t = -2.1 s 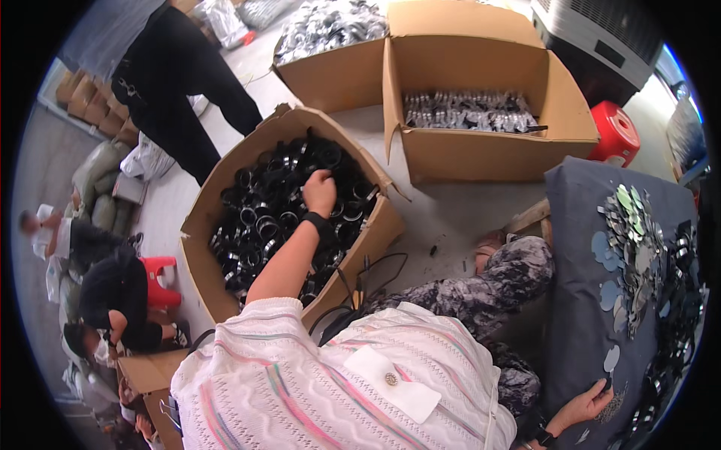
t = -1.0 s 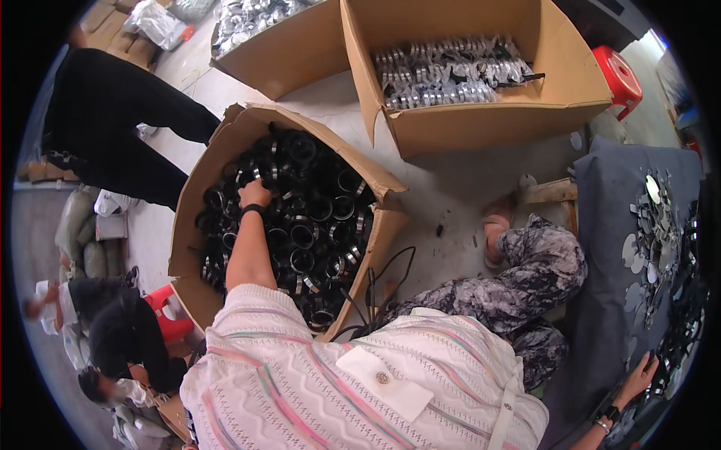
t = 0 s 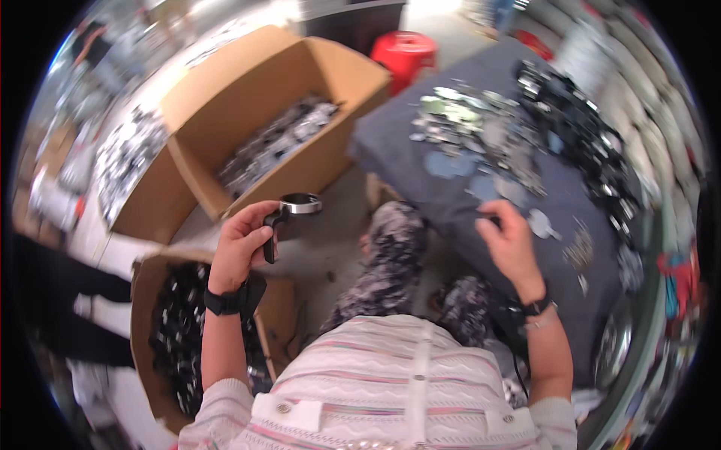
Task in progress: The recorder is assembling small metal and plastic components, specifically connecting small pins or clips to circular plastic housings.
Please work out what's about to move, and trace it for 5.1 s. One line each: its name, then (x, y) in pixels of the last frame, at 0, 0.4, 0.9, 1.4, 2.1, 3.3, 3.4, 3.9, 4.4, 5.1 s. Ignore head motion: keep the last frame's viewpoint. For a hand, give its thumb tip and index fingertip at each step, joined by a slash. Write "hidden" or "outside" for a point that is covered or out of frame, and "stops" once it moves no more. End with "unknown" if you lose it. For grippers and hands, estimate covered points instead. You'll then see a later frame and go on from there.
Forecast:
black plastic ring housing with metal band and handle: (293, 210) (465, 182) (462, 184) (527, 211) (523, 223) (525, 212) stops
round metal lid plate with tab: (541, 224) (538, 223) (535, 222) (550, 209) hidden (527, 205) stops
small metal spring: hidden hidden hidden hidden hidden (568, 244) (572, 244) (531, 218) (528, 215) (515, 208)
left hand: (271, 230)/(277, 206) (457, 210)/(463, 168) (452, 213)/(453, 166) (517, 236)/(526, 189) (519, 239)/(531, 206) (518, 210)/(525, 209) (516, 209)/(523, 207) (518, 212)/(523, 209) (519, 213)/(526, 208) (513, 208)/(519, 205)
right hand: (482, 221)/(485, 213) (534, 224)/(534, 220) (554, 237)/(552, 236) (563, 225)/(566, 223) (538, 225)/(539, 222) (571, 245)/(570, 245) (574, 243)/(573, 244) (534, 224)/(538, 223) (533, 222)/(538, 226) (559, 245)/(560, 246)

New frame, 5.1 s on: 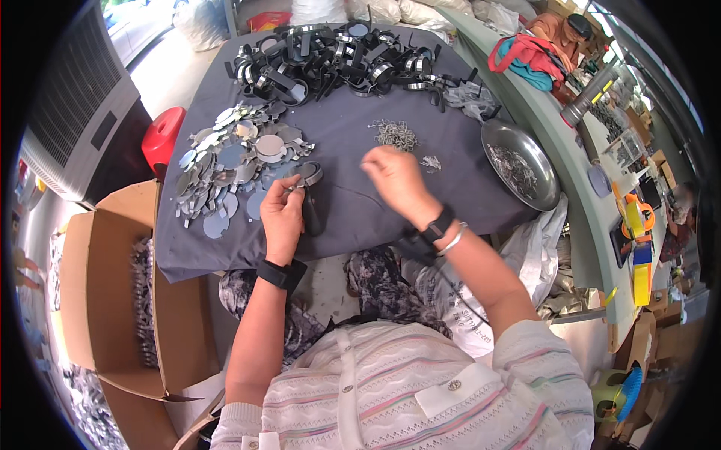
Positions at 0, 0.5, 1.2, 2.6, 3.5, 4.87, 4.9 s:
small black tool: hidden hidden (345, 176) hidden (333, 185) stops
right hand: (366, 166)/(369, 166) (427, 161)/(427, 160) (328, 186)/(325, 181) (318, 183)/(316, 171) (314, 184)/(321, 187) stops

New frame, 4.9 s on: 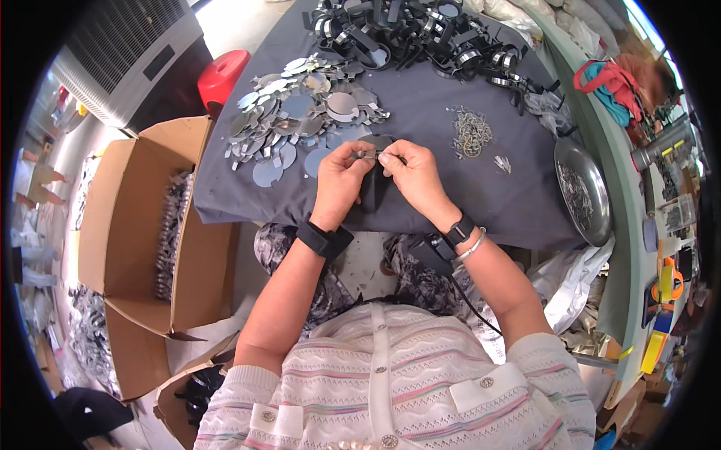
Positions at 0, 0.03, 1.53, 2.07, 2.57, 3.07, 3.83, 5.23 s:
black plastic ring housing with metal band and handle: (374, 151) (374, 150) (378, 149) (371, 160) (366, 160) (362, 160) (362, 165) (372, 53)
round metal lid plate with tab: (375, 142) (375, 141) (379, 142) (374, 152) (370, 151) (364, 151) hidden (377, 57)
small black tool: (401, 160) (401, 159) hidden (406, 167) (386, 164) (374, 158) (370, 158) (414, 169)
left hand: (369, 160)/(373, 150) (369, 160)/(373, 150) (371, 157)/(361, 142) (359, 164)/(355, 167) (360, 166)/(356, 169) (360, 174)/(355, 171) (369, 175)/(354, 166) (373, 39)/(351, 19)
right hand: (380, 157)/(385, 161) (380, 158)/(385, 161) (422, 157)/(419, 152) (403, 179)/(405, 169) (379, 171)/(381, 159) (371, 169)/(371, 153) (368, 168)/(366, 156) (407, 170)/(416, 168)

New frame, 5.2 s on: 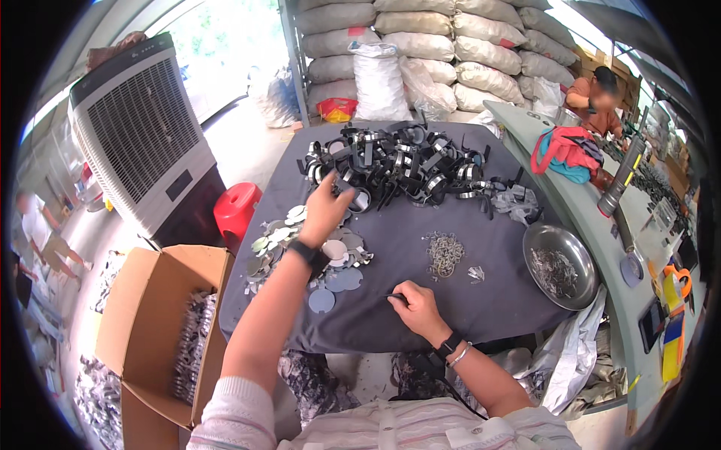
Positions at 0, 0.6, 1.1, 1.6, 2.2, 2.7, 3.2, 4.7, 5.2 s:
black plastic ring housing with metal band and handle: hidden hidden hidden hidden (275, 335) (355, 290) (348, 289) (375, 295) (371, 288)
small black tool: (398, 297) (399, 293) (384, 290) (368, 287) (340, 328) (385, 314) hidden hidden hidden
left hand: (351, 191)/(332, 172) outside/(199, 449) outside outside (256, 320)/(265, 309) (371, 309)/(355, 279) (373, 311)/(353, 282) (384, 311)/(371, 278) (375, 302)/(374, 285)
right hand: (392, 299)/(399, 296) (392, 295)/(396, 291) (378, 294)/(381, 287) (377, 287)/(381, 285) (336, 337)/(334, 326) (373, 322)/(379, 322) (319, 234)/(326, 230) (381, 290)/(384, 288) (403, 284)/(402, 278)

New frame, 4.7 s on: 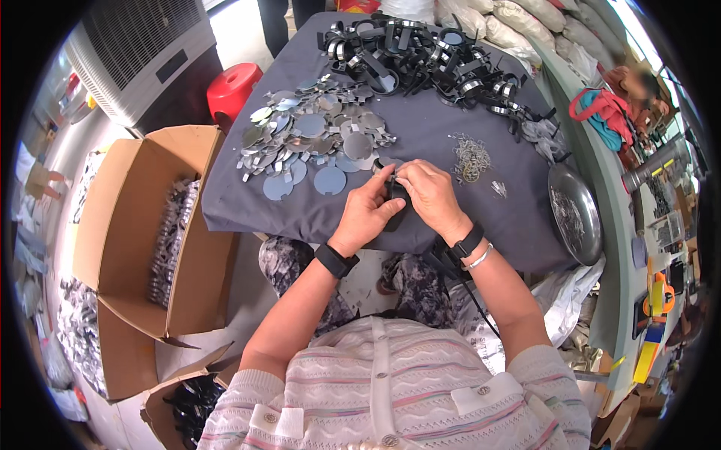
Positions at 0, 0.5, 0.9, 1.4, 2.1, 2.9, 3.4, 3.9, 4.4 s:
small black tool: hidden hidden hidden (445, 179) (454, 173) (460, 177) (475, 157) hidden hidden
tangled clump of small metal springs: (471, 159) (471, 159) (471, 159) (471, 159) (471, 159) (471, 159) (465, 159) (469, 155) (464, 139)
left hand: (399, 204)/(389, 165) (392, 191)/(392, 173) (395, 188)/(394, 171) (391, 181)/(396, 173) (389, 181)/(395, 172) (388, 187)/(394, 177) (388, 181)/(394, 173) stops
right hand: (402, 178)/(408, 176) (428, 177)/(428, 171) (458, 180)/(459, 177) (435, 179)/(437, 176) (444, 174)/(447, 173) (447, 178)/(449, 177) (464, 160)/(467, 151) (478, 146)/(478, 138) (464, 141)/(468, 125)

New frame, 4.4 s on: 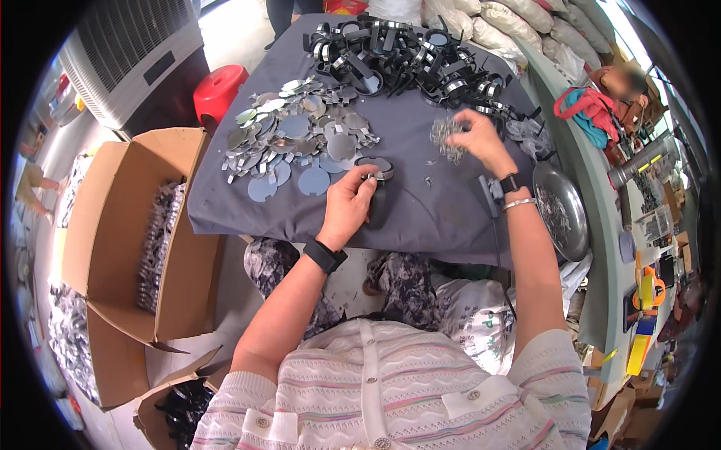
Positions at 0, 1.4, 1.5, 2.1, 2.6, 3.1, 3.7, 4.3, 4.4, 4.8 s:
small black tool: hidden hidden hidden (403, 183) hidden hidden hidden (430, 179) (413, 180) (395, 180)
small metal spring: hidden hidden hidden (380, 179) (377, 179) (364, 177) stops
thin metal pin: hidden hidden hidden hidden hidden hidden hidden (415, 178) (395, 180) (376, 177)
right hand: (448, 140)/(453, 125) (411, 178)/(414, 178) (412, 179)/(414, 179) (390, 183)/(394, 180) (386, 181)/(391, 178) (398, 181)/(401, 177) (481, 191)/(482, 192) (418, 182)/(418, 177) (403, 183)/(402, 179) (385, 183)/(383, 178)

